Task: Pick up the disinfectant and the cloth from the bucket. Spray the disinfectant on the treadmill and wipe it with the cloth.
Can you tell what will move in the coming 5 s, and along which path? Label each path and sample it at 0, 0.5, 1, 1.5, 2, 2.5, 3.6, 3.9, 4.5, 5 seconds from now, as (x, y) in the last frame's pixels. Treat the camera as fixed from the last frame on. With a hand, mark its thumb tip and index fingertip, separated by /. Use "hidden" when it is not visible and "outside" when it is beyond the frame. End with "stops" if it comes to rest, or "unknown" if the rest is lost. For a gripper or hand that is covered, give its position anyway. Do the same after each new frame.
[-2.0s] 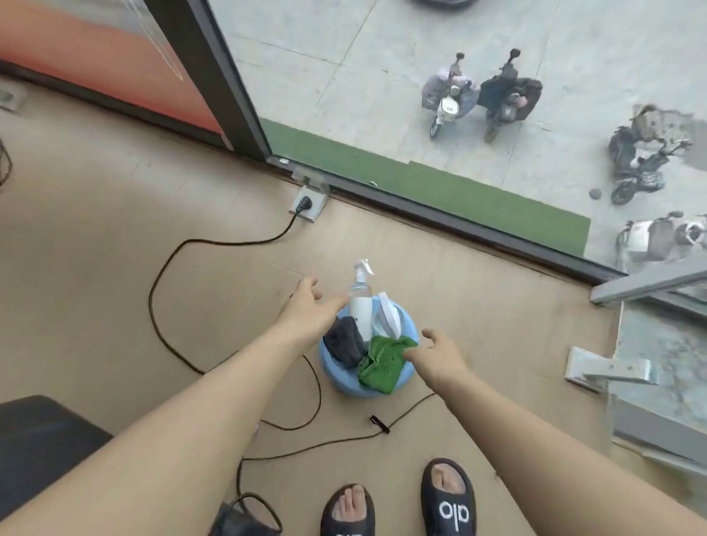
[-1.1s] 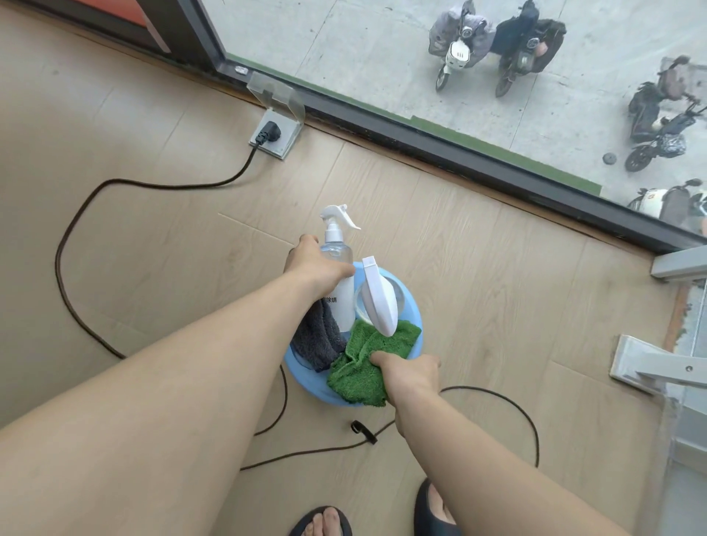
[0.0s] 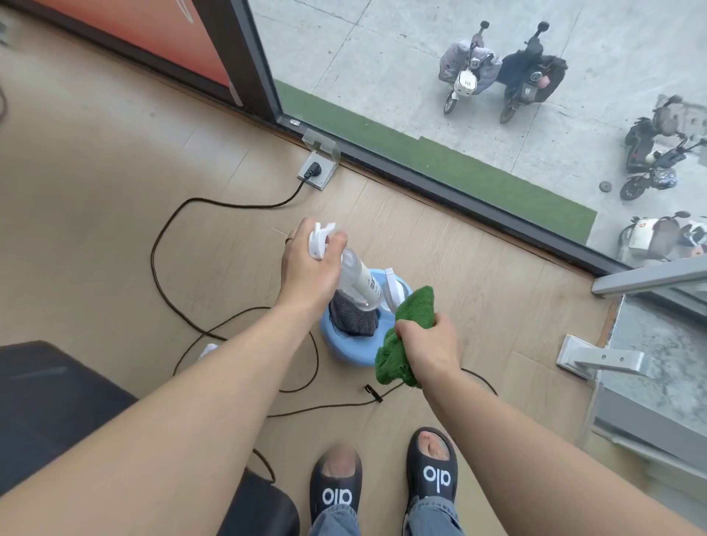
clear spray bottle with white label: (350, 273) outside hidden hidden hidden hidden hidden hidden outside outside
green cloth: (402, 338) (254, 464) outside hidden hidden hidden hidden outside outside outside
left hand: (338, 237)/(325, 250) (127, 350)/(158, 425) unknown
right hand: (396, 323)/(407, 320) (270, 400)/(276, 388) outside unknown

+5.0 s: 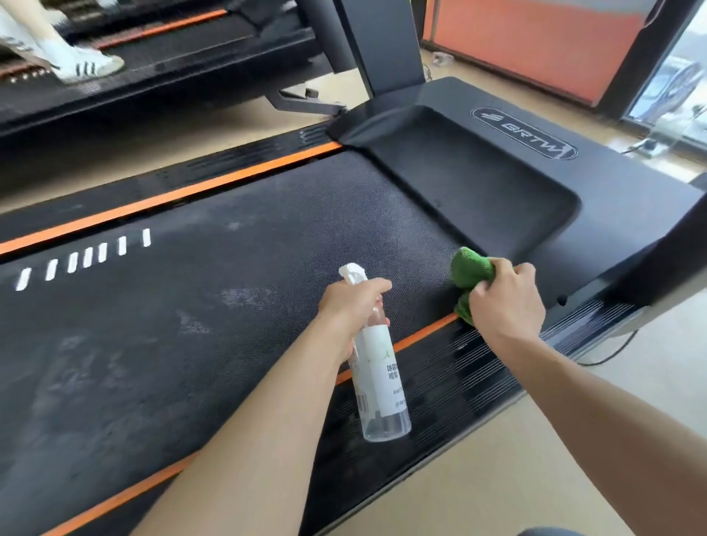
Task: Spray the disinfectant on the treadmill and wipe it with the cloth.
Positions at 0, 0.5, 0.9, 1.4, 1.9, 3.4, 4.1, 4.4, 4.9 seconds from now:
clear spray bottle with white label: (373, 360) (351, 386) (330, 343) (335, 339) (336, 344) (356, 353) (346, 371) (349, 366) (345, 359)
green cloth: (470, 279) (445, 276) (425, 254) (431, 238) (434, 268) (395, 297) (462, 287) (451, 283) (432, 277)
left hand: (389, 283)/(379, 297) (349, 299)/(346, 316) (315, 264)/(319, 279) (321, 261)/(322, 273) (327, 266)/(331, 278) (360, 267)/(361, 283) (360, 281)/(363, 298) (362, 278)/(366, 295) (359, 272)/(362, 290)
right hand: (491, 282)/(489, 266) (460, 277)/(458, 259) (410, 263)/(419, 258) (415, 245)/(422, 244) (420, 248)/(426, 249) (396, 290)/(405, 294) (456, 255)/(461, 257) (374, 311)/(382, 316) (375, 304)/(383, 310)

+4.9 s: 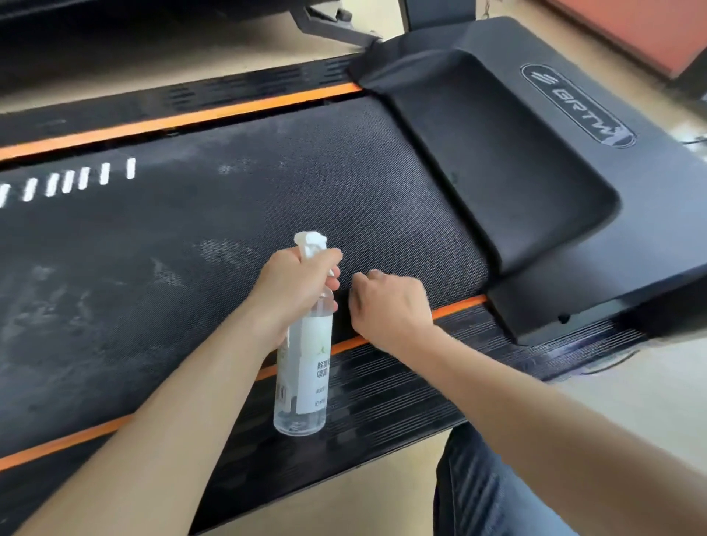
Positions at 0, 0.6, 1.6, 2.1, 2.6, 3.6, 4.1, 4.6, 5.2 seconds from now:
clear spray bottle with white label: (305, 346) (304, 344) (294, 345) (281, 347) (288, 327) (276, 329) (274, 329) (272, 333) (246, 347)
green cloth: (425, 264) (402, 252) (436, 251) (459, 249) (384, 290) (427, 207) (403, 212) (320, 278) (311, 295)
left hand: (337, 253)/(338, 273) (337, 248)/(337, 269) (328, 244)/(327, 266) (317, 249)/(318, 271) (315, 231)/(314, 259) (294, 237)/(297, 262) (288, 239)/(291, 259) (292, 240)/(294, 263) (273, 252)/(274, 276)
right hand: (354, 286)/(363, 293) (403, 249)/(419, 235) (442, 225)/(456, 234) (462, 221)/(473, 231) (347, 279)/(364, 288) (428, 189)/(433, 195) (392, 199)/(400, 204) (322, 272)/(338, 274) (307, 285)/(324, 284)

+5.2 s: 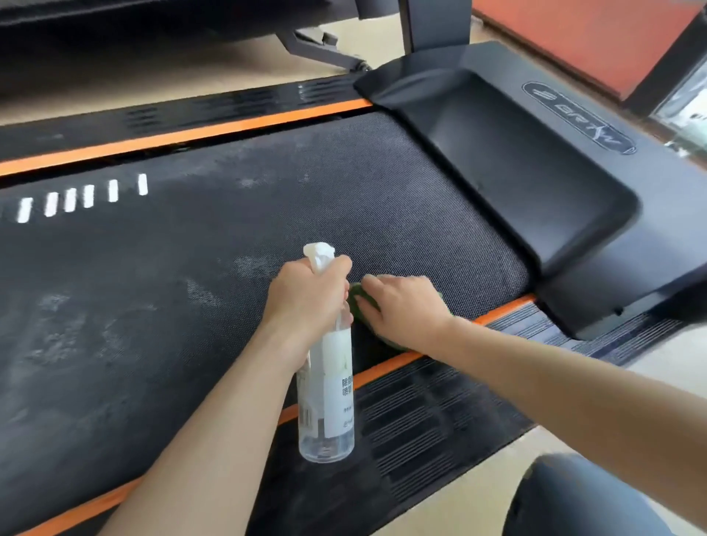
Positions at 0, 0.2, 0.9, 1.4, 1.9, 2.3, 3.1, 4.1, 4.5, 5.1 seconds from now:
clear spray bottle with white label: (325, 365) (336, 358) (376, 319) (374, 317) (398, 321) (354, 337) (307, 343) (305, 341) (285, 355) (189, 445)
green cloth: (365, 306) (467, 243) (493, 222) (487, 219) (502, 245) (431, 285) (452, 227) (384, 299) (385, 296) (284, 322)
left hand: (344, 261)/(349, 286) (358, 254)/(361, 281) (401, 229)/(400, 255) (391, 224)/(394, 251) (419, 231)/(420, 256) (376, 241)/(377, 267) (316, 239)/(319, 265) (312, 252)/(313, 269) (297, 262)/(297, 283) (192, 323)/(195, 344)
right hand: (360, 296)/(377, 294) (471, 222)/(483, 231) (472, 203)/(477, 210) (474, 197)/(481, 207) (499, 217)/(504, 224) (400, 281)/(415, 284) (447, 202)/(458, 208) (381, 285)/(398, 289) (383, 284)/(402, 286) (204, 353)/(210, 345)

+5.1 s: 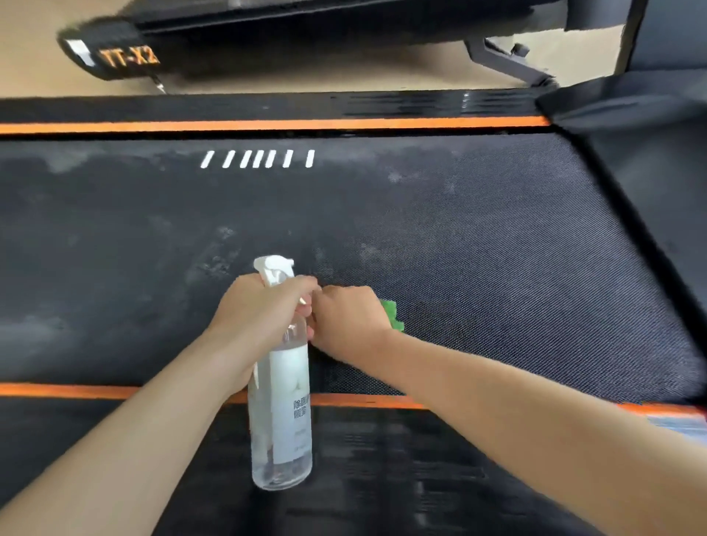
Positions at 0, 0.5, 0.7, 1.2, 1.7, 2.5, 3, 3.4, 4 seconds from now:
clear spray bottle with white label: (279, 384) (285, 359) (289, 352) (252, 340) (267, 341) (294, 344) (236, 351) (227, 354) (230, 349)
green cloth: (384, 315) (390, 322) (397, 279) (327, 284) (356, 323) (435, 297) (370, 260) (374, 239) (318, 248)
left hand: (315, 284)/(310, 303) (315, 264)/(314, 282) (318, 261)/(318, 280) (277, 252)/(277, 270) (295, 254)/(295, 272) (317, 253)/(312, 277) (261, 245)/(263, 279) (247, 263)/(247, 285) (255, 263)/(260, 282)
right hand: (311, 313)/(317, 309) (317, 311)/(331, 313) (394, 249)/(409, 256) (329, 258)/(343, 264) (302, 300)/(322, 304) (428, 268)/(444, 280) (356, 247)/(365, 250) (369, 221)/(379, 227) (282, 243)/(286, 245)

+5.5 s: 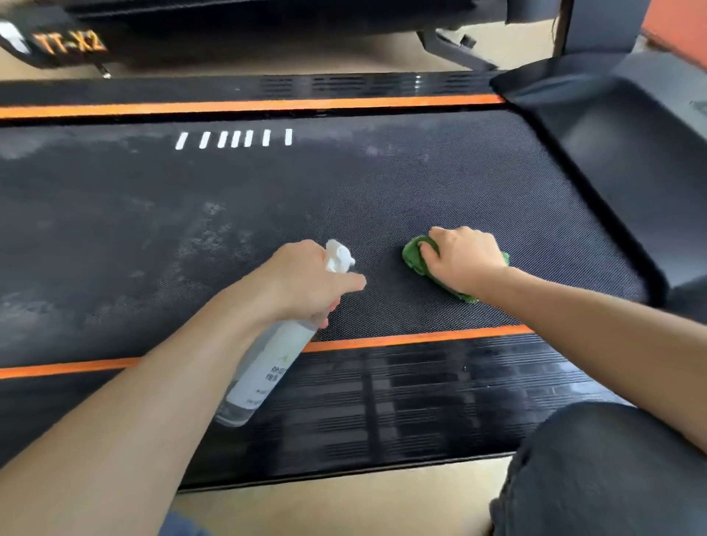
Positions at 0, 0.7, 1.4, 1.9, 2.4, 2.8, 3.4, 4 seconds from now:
clear spray bottle with white label: (278, 348) (257, 361) (241, 338) (231, 329) (233, 326) (248, 323) (246, 310) (228, 317)
green cloth: (434, 265) (468, 293) (444, 315) (370, 318) (328, 296) (388, 288) (332, 285) (309, 306)
left hand: (363, 277)/(334, 303) (355, 294)/(324, 318) (317, 244)/(297, 285) (295, 226)/(280, 274) (293, 222)/(280, 270) (308, 223)/(296, 270) (291, 211)/(285, 253) (275, 213)/(269, 256)
right hand: (422, 240)/(437, 245) (459, 276)/(475, 277) (435, 306)/(455, 303) (361, 320)/(378, 314) (284, 306)/(303, 301) (362, 268)/(381, 267) (313, 252)/(332, 254) (289, 278)/(310, 260)

